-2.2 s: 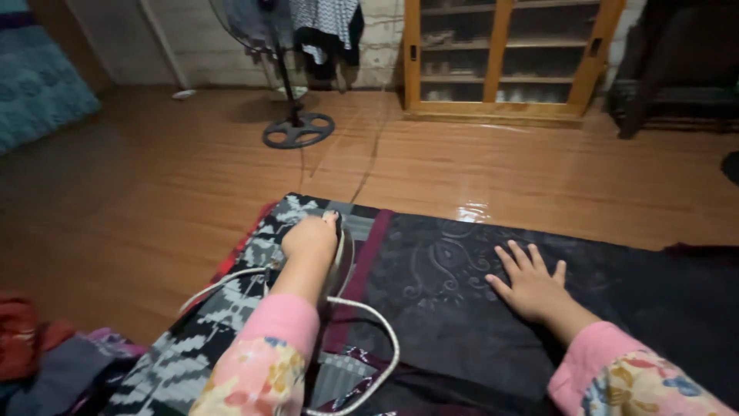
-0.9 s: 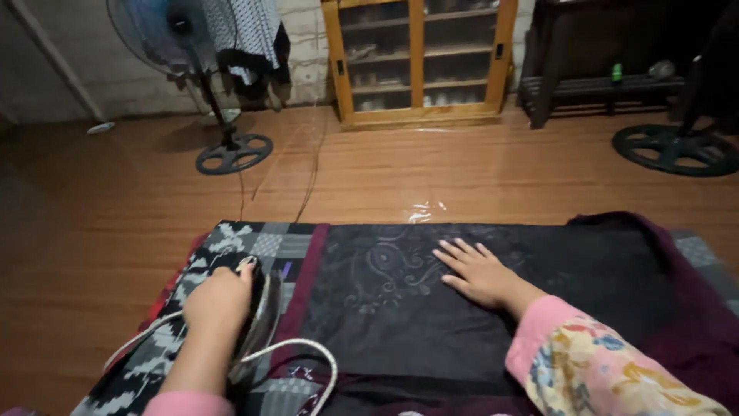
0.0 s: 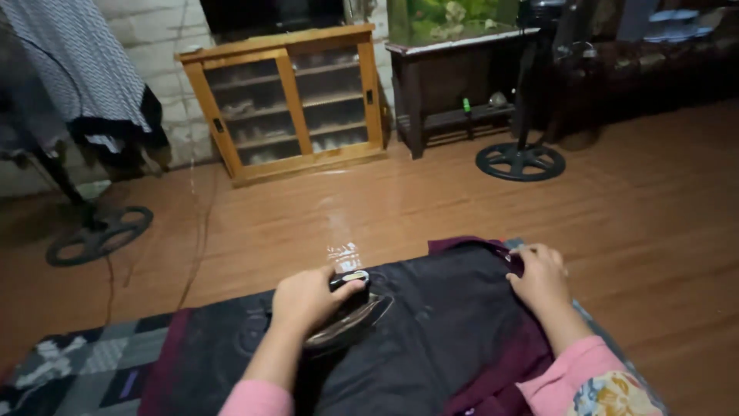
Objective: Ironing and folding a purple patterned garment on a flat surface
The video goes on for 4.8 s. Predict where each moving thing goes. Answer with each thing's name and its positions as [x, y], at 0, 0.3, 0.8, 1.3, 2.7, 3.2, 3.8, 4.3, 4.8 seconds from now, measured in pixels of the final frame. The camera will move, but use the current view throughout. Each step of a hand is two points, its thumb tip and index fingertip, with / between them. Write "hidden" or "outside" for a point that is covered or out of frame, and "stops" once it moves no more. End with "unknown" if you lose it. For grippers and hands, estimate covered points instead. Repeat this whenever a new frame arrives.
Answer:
black corded clothes iron: [341, 314] [349, 317] [376, 314] [490, 287] [149, 370] [135, 377] [119, 379] [427, 349] [487, 347]
purple patterned shirt with dark lining: [393, 347] [385, 360] [392, 378] [364, 368] hidden hidden [405, 364] [354, 366] [352, 362]
left hand: [363, 280]/[337, 282] [363, 282]/[332, 288] [391, 265]/[370, 274] [518, 252]/[486, 258] [152, 323]/[124, 346] [139, 332]/[111, 354] [122, 314]/[94, 350] [463, 320]/[424, 323] [532, 323]/[488, 327]
right hand: [508, 276]/[512, 259] [527, 270]/[523, 257] [536, 277]/[522, 254] [545, 284]/[527, 253] unknown

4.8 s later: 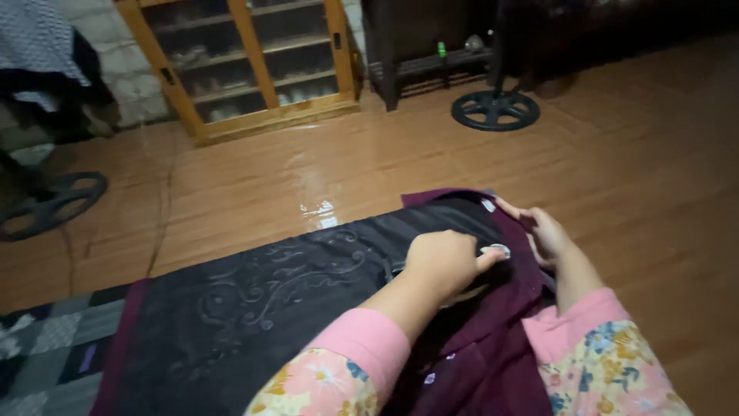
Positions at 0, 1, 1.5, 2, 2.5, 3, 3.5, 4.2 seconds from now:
black corded clothes iron: [462, 282] [255, 393] [300, 415] outside outside [94, 403] [151, 309] outside
purple patterned shirt with dark lining: [335, 306] [333, 322] stops
left hand: [504, 257]/[463, 265] [288, 365]/[260, 354] [360, 385]/[320, 374] [267, 386]/[247, 376] outside/[105, 414] [99, 345]/[70, 365] [144, 263]/[124, 283] [94, 370]/[65, 383]

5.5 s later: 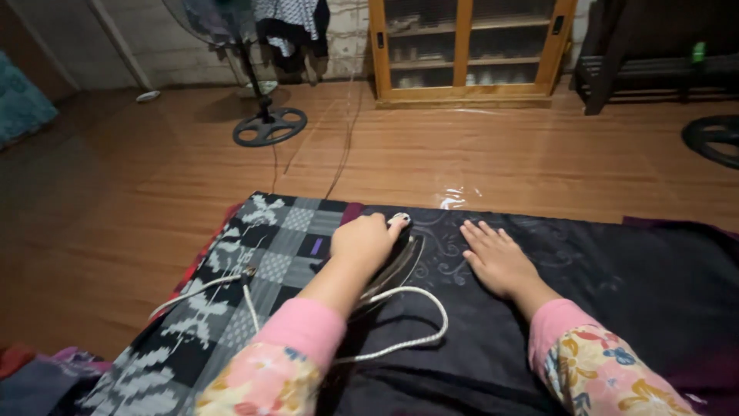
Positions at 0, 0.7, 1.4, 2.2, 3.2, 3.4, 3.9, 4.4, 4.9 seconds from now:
black corded clothes iron: [387, 261] [237, 207] [233, 217] stops
purple patterned shirt with dark lining: [531, 312] [531, 312] [531, 312] [516, 309] [521, 325] [521, 325] [541, 314] [523, 299] [525, 301]
left hand: [404, 222]/[378, 234] [185, 209]/[209, 208] [301, 228]/[299, 224] [341, 239]/[354, 209] [412, 391]/[412, 378] unknown
right hand: [466, 255]/[464, 228] [461, 256]/[459, 227] [487, 265]/[482, 243] [727, 271]/outside outside/[738, 271] [718, 289]/[708, 277] [723, 265]/outside unknown

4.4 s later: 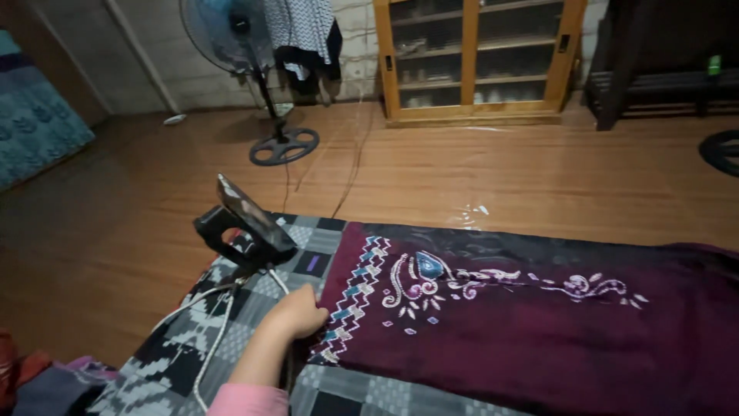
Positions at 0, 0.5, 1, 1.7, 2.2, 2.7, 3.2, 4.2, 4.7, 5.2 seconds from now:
purple patterned shirt with dark lining: [531, 324] [535, 326] [522, 340] [522, 326] [530, 331] [530, 331] [526, 326] [504, 308] [514, 310] [512, 307]
left hand: [323, 310]/[311, 297] [314, 291]/[311, 292] [355, 253]/[358, 242] outside/[484, 409] [385, 373]/[404, 354] [329, 364]/[367, 343] [493, 288]/[506, 278] [724, 300]/[724, 287] [728, 316]/outside [698, 312]/[702, 306]

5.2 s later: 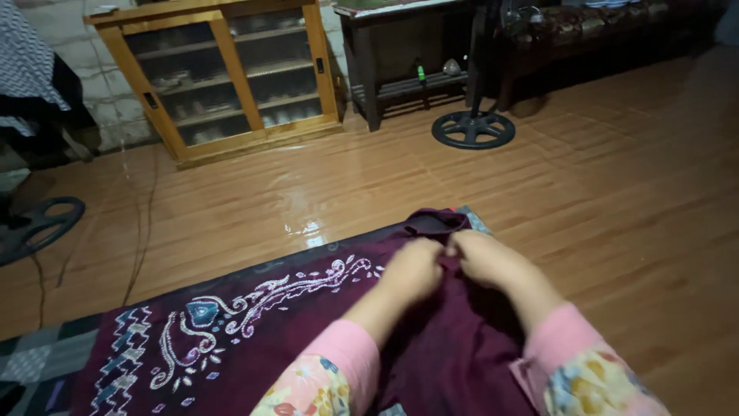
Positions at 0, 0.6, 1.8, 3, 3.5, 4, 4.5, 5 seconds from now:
purple patterned shirt with dark lining: [312, 324] [343, 320] [345, 338] [356, 337] [354, 339] [349, 340] [352, 339] [334, 338]
left hand: [436, 260]/[439, 254] [356, 249]/[350, 243] [348, 302]/[353, 287] [317, 299]/[328, 294] [316, 286]/[316, 274] [337, 318]/[333, 275] [315, 355]/[309, 300] [130, 344]/[115, 337]
right hand: [462, 258]/[451, 253] [413, 235]/[399, 220] [398, 253]/[417, 225] [416, 251]/[425, 224] [424, 235]/[424, 222] [364, 283]/[357, 271] [366, 275]/[370, 267] [412, 235]/[414, 228]

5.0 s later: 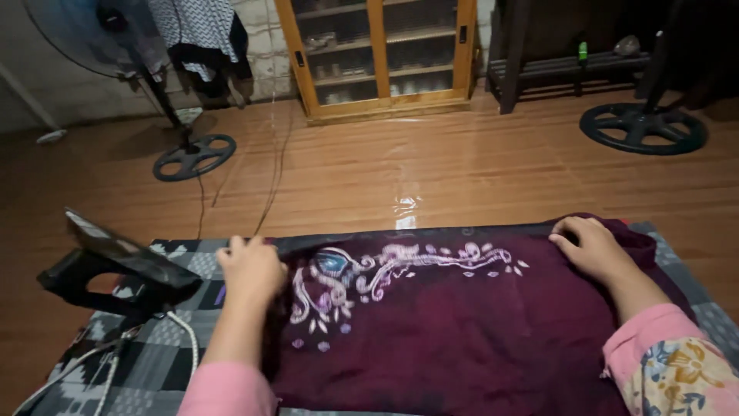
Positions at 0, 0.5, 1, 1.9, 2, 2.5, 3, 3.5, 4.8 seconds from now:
purple patterned shirt with dark lining: [456, 318] [452, 313] [442, 319] [445, 311] [442, 307] [434, 309] [434, 309] [438, 305] [433, 300]
left hand: [281, 267]/[271, 257] [269, 244]/[258, 243] [313, 242]/[305, 235] [387, 314]/[392, 280] [331, 296]/[332, 269] [335, 289]/[331, 260] [378, 263]/[383, 249] [389, 241]/[393, 226] [384, 234]/[382, 229]
right hand: [553, 238]/[555, 232] [556, 230]/[562, 227] [580, 226]/[574, 220] [585, 239]/[593, 227] [587, 235]/[595, 224] [373, 284]/[369, 250] [379, 280]/[379, 251] [488, 248]/[490, 233] [629, 256]/[654, 261]

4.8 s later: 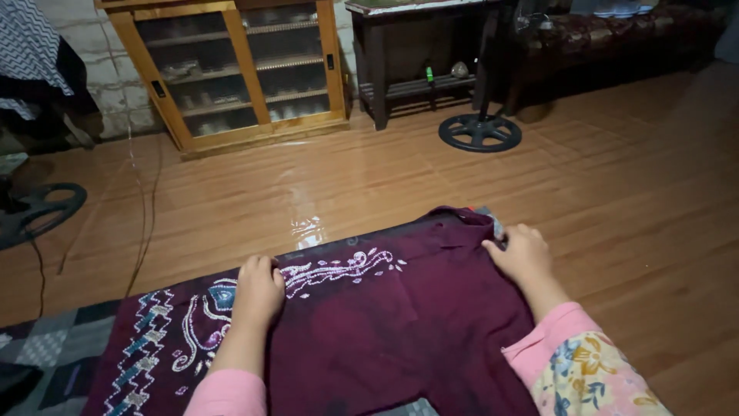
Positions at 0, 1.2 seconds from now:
left hand: [276, 269]/[273, 263] [431, 282]/[435, 269]
right hand: [487, 241]/[504, 240] [489, 296]/[510, 258]

